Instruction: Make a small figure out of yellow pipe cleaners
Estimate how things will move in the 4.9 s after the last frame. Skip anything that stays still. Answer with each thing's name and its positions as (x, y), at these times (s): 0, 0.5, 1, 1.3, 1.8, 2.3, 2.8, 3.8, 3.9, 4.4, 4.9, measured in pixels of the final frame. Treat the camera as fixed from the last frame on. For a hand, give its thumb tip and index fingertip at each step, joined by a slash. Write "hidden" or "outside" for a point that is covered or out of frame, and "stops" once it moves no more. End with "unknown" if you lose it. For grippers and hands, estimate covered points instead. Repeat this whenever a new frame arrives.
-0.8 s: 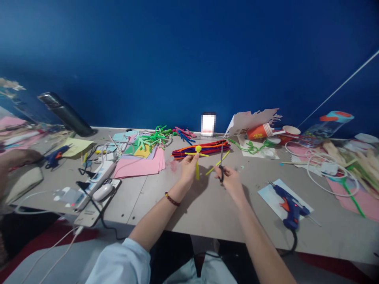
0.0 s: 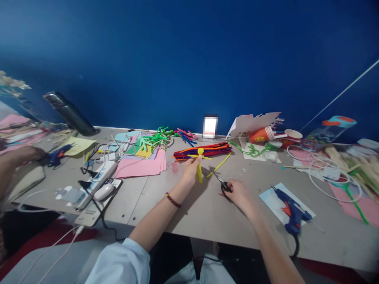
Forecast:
yellow pipe cleaner figure: (200, 163) (199, 162) (199, 163) (199, 163) (207, 166) (209, 167) (206, 162) (216, 169) (216, 169) (215, 169) (212, 170)
black-handled scissors: (222, 183) (215, 194) (214, 198) stops
straight yellow pipe cleaner piece: (220, 165) (220, 165) (220, 165) (225, 167) stops
right hand: (220, 191)/(229, 192) (222, 200)/(224, 196) (216, 173)/(212, 169) (213, 168)/(209, 168) (214, 162)/(213, 161) (218, 162)/(219, 163) (217, 168)/(217, 165) (216, 167)/(218, 165) (216, 167)/(218, 163) (215, 168)/(216, 164) (217, 169)/(219, 155)

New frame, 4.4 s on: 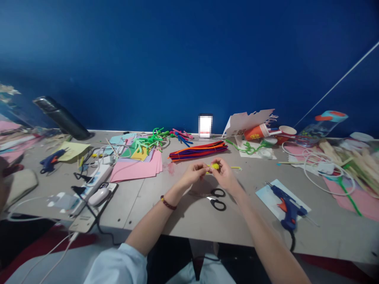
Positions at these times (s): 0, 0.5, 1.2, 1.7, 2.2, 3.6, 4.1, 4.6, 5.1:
yellow pipe cleaner figure: (211, 169) (208, 170) (202, 166) (203, 167) (202, 165) (203, 167) (204, 168) (204, 166) (208, 170)
blue hot glue gun: (290, 206) (290, 206) (290, 206) (290, 206) (301, 205) hidden (300, 212) (280, 203) (263, 195)
light blue paper sheet: (282, 200) (282, 200) (282, 200) (282, 200) (282, 200) (282, 200) (280, 205) (271, 197) (257, 188)
left hand: (211, 169)/(209, 173) (211, 169)/(210, 169) (206, 163)/(203, 165) (205, 163)/(202, 165) (205, 162)/(204, 162) (206, 163)/(206, 165) (207, 165)/(207, 167) (206, 164)/(207, 166) (211, 168)/(211, 172)
right hand: (211, 168)/(212, 163) (213, 168)/(215, 154) (269, 200)/(269, 198) (279, 210)/(292, 222) (297, 214)/(297, 220) unknown

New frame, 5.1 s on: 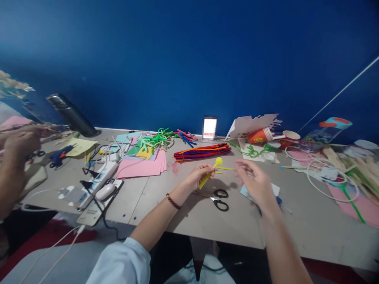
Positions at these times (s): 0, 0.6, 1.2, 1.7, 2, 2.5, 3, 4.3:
yellow pipe cleaner figure: (212, 170) (213, 174) (212, 174) (211, 170) (212, 173) (208, 163) (215, 167) (216, 173)
right hand: (237, 167)/(235, 161) (221, 164)/(219, 160) (221, 165)/(219, 161) (218, 164)/(217, 157) (219, 163)/(217, 161) (227, 160)/(226, 156) (216, 165)/(221, 157) (220, 165)/(220, 154)

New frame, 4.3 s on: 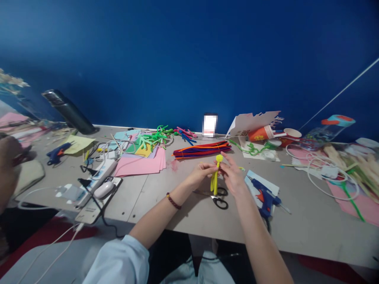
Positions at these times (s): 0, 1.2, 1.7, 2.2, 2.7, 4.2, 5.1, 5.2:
yellow pipe cleaner figure: (216, 171) (216, 170) (215, 170) (215, 170) (216, 170) (206, 165) stops
blue hot glue gun: (267, 196) (267, 196) (267, 196) (267, 196) (267, 196) (274, 198) (242, 174) (240, 175)
left hand: (219, 169)/(220, 168) (219, 169)/(219, 171) (218, 167)/(218, 173) (218, 166)/(220, 170) (219, 166)/(219, 168) (209, 159)/(210, 165) stops
right hand: (220, 163)/(221, 152) (217, 165)/(218, 167) (217, 166)/(221, 168) (219, 164)/(219, 164) (218, 164)/(216, 163) (271, 203)/(270, 209) (237, 183)/(235, 185) (234, 184)/(233, 189)

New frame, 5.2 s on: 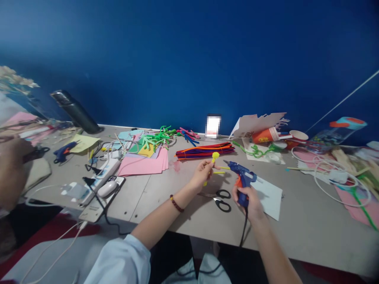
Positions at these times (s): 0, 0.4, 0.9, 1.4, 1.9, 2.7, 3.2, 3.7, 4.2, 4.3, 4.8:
yellow pipe cleaner figure: (211, 166) (210, 165) (209, 164) (207, 165) (206, 165) (202, 163) (210, 163) (211, 165) (204, 160) (207, 161) (245, 178)
blue hot glue gun: (243, 177) (242, 179) (243, 179) (241, 178) (240, 179) (249, 180) (242, 179) (242, 179) (252, 182) (262, 184) (328, 200)
left hand: (215, 162)/(214, 165) (214, 160)/(214, 163) (213, 160)/(213, 162) (218, 165)/(216, 165) (218, 164)/(215, 166) (213, 161)/(209, 163) (221, 168)/(218, 169) (219, 169)/(218, 169) (212, 164)/(211, 163) (212, 166)/(213, 165) (249, 189)/(248, 189)
right hand: (238, 187)/(237, 192) (237, 187)/(238, 195) (238, 187)/(239, 197) (236, 188)/(237, 197) (235, 189)/(236, 198) (244, 188)/(242, 190) (237, 188)/(237, 197) (236, 188)/(236, 194) (250, 190)/(248, 191) (263, 190)/(260, 193) (326, 208)/(315, 213)

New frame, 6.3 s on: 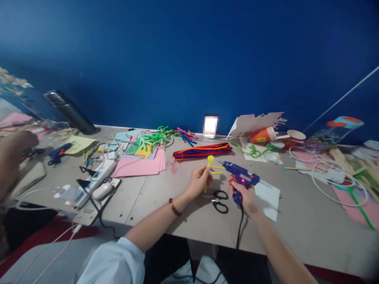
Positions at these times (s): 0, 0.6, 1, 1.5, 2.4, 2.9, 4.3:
right hand: (232, 181)/(229, 180) (227, 182)/(225, 183) (225, 183)/(225, 186) stops

